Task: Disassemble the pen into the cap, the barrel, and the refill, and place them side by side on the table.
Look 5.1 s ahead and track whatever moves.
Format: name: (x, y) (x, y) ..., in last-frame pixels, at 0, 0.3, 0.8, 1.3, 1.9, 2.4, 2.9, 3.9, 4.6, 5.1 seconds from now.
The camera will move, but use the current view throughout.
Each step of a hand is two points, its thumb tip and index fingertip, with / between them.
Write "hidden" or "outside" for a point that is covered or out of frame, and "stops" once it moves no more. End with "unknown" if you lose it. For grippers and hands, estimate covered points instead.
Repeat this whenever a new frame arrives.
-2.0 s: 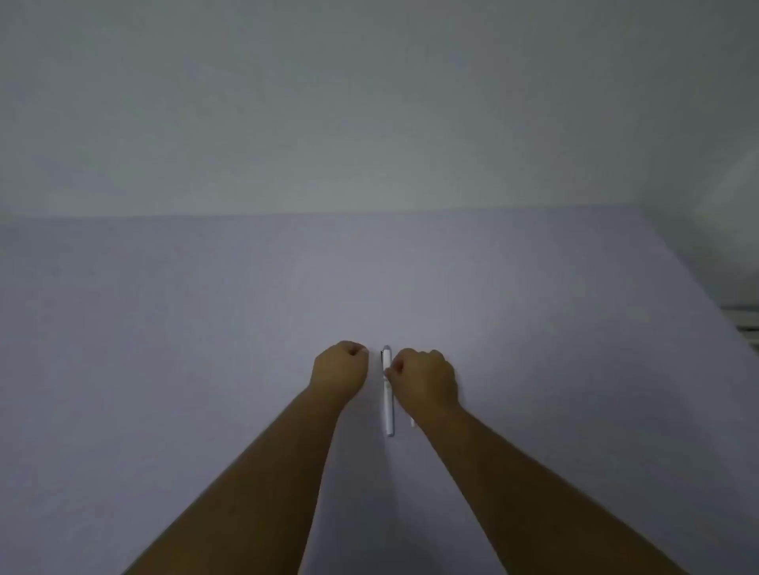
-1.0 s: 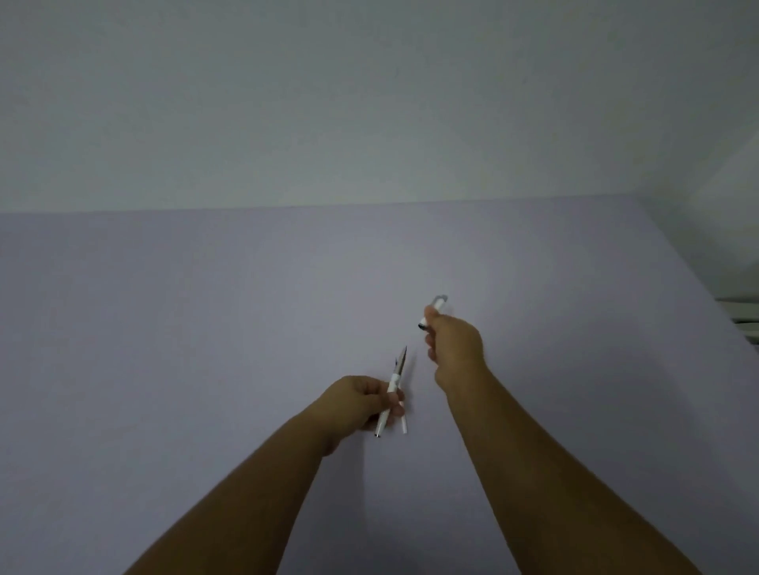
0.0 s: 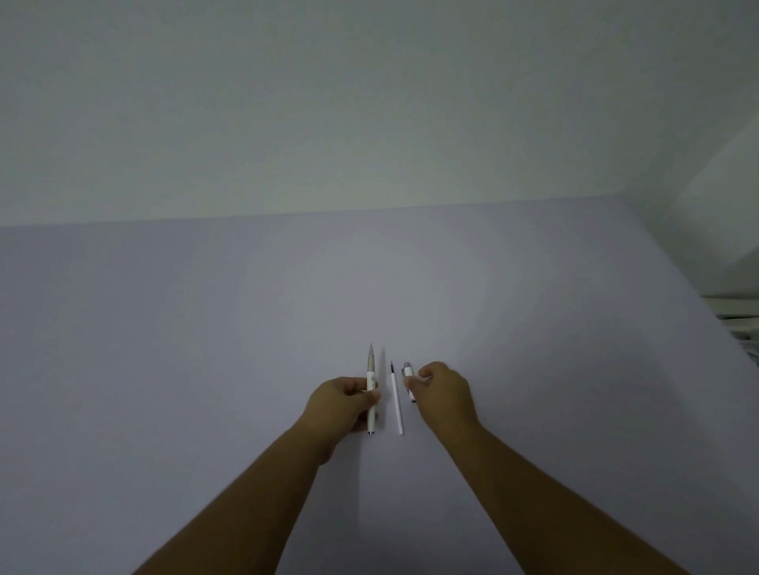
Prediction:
white pen barrel: (371, 404) (378, 404) (375, 409) (373, 407) (376, 405) (380, 405) (381, 407) stops
silver pen grip section: (371, 358) (389, 360) (390, 354) (387, 354) (392, 352) (396, 354) (399, 352) (409, 325) (424, 387) (423, 384)
left hand: (376, 390)/(380, 386) (385, 391)/(383, 390) (377, 389)/(394, 392) (377, 388)/(389, 393) (378, 385)/(390, 390) (382, 386)/(395, 392) (384, 389)/(396, 394) (381, 400)/(398, 381) (385, 400)/(392, 377) (386, 402)/(391, 379)
right hand: (410, 371)/(421, 373) (375, 351)/(390, 371) (382, 349)/(373, 356) (383, 357)/(378, 352) (381, 348)/(379, 353) (384, 347)/(389, 352) (389, 347)/(387, 339) (414, 320)/(410, 294) (428, 377)/(427, 376) (423, 371)/(425, 364)

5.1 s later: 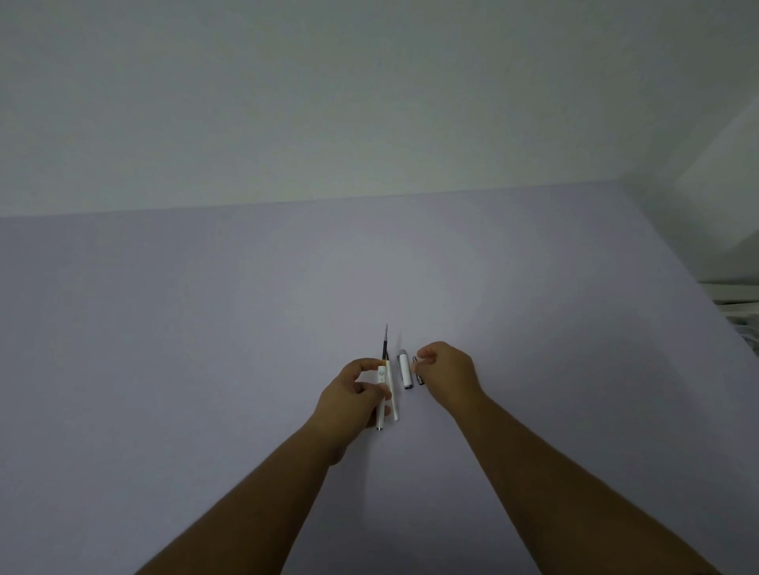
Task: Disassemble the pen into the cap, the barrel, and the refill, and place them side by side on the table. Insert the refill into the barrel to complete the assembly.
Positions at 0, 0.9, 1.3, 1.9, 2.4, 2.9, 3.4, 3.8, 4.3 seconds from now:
white pen barrel: (381, 398) (376, 393) (376, 394) (370, 395) (356, 400) (345, 401) (350, 385) (361, 382) (365, 380)
white pen refill: (391, 387) (391, 387) (391, 387) (391, 387) (386, 366) (377, 371) (383, 344) (381, 357) (376, 356)
clear refill with dark ink: (385, 349) (434, 369) (430, 369) (430, 371) (423, 354) stops
left hand: (382, 389)/(386, 366) (376, 381)/(375, 374) (377, 380)/(374, 372) (370, 378)/(369, 371) (358, 382)/(353, 374) (348, 384)/(341, 373) (354, 383)/(354, 373) (363, 379)/(364, 367) (368, 379)/(367, 367)
right hand: (419, 359)/(421, 352) (425, 355)/(435, 366) (425, 354)/(432, 362) (429, 355)/(433, 363) (394, 373)/(393, 366) (392, 376)/(390, 370) (391, 332)/(388, 341) (386, 344)/(385, 356) (429, 344)/(425, 356)

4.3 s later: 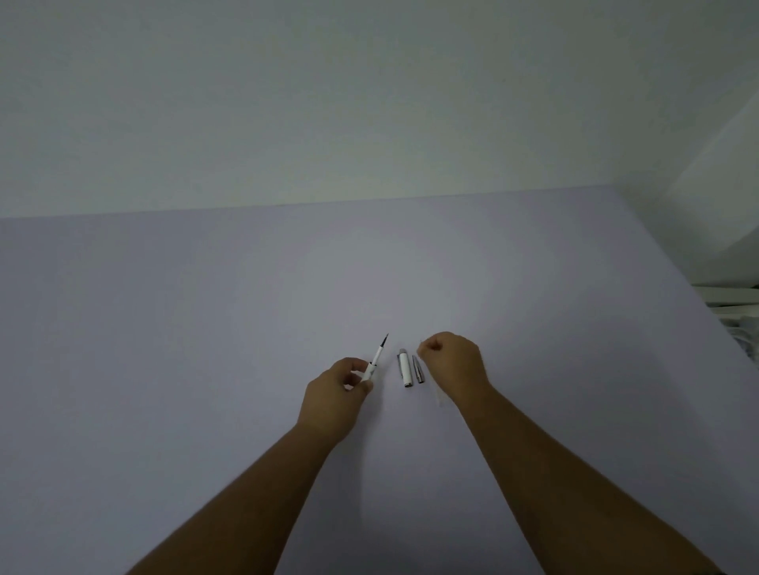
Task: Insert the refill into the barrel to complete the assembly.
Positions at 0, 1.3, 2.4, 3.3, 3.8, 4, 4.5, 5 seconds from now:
white pen barrel: (366, 377) (373, 381) (376, 377) (379, 372) stops
silver pen grip section: (417, 369) (410, 324) (393, 350) stops
right hand: (429, 343)/(425, 354) (415, 318)/(408, 323) (383, 343)/(387, 350) (388, 335)/(386, 342) (387, 338)/(395, 356) (385, 344)/(401, 363) (383, 342)/(385, 354) (381, 339)/(392, 363)

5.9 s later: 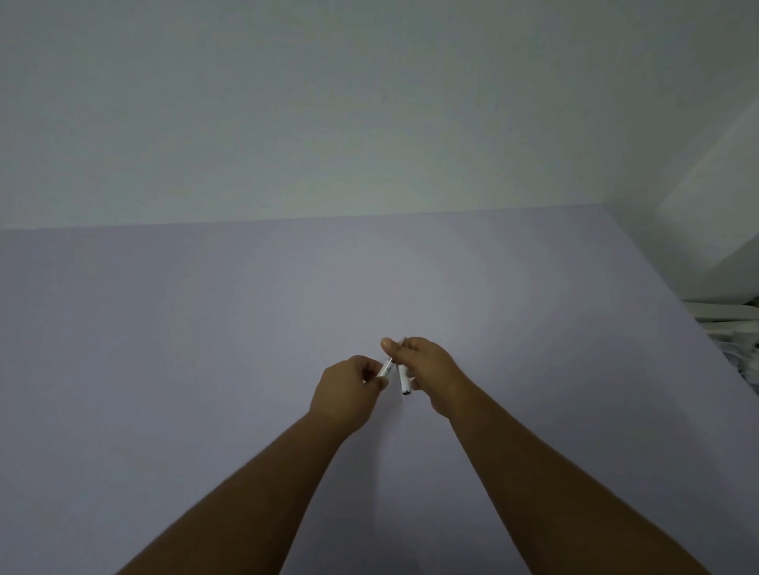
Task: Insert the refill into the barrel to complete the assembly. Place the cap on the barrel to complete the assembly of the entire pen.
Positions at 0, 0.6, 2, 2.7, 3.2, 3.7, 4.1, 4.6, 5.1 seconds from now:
white pen barrel: (382, 373) (380, 375) (374, 392) (378, 398) stops
white pen cap with clip: (404, 378) (404, 378) (392, 340) (391, 348) (381, 351) stops
clear refill with dark ink: hidden hidden hidden hidden (424, 368) (406, 378) (400, 378) stops
left hand: (382, 370)/(378, 367) (379, 370)/(377, 368) (381, 379)/(386, 381) (382, 383)/(387, 387) (381, 386)/(382, 383) (382, 384)/(375, 380) (381, 385)/(377, 384) stops
right hand: (383, 341)/(394, 360) (386, 346)/(382, 352) (389, 337)/(386, 340) (385, 345)/(384, 352) (435, 372)/(432, 377) (415, 386)/(413, 382) (404, 389)/(404, 385) stops

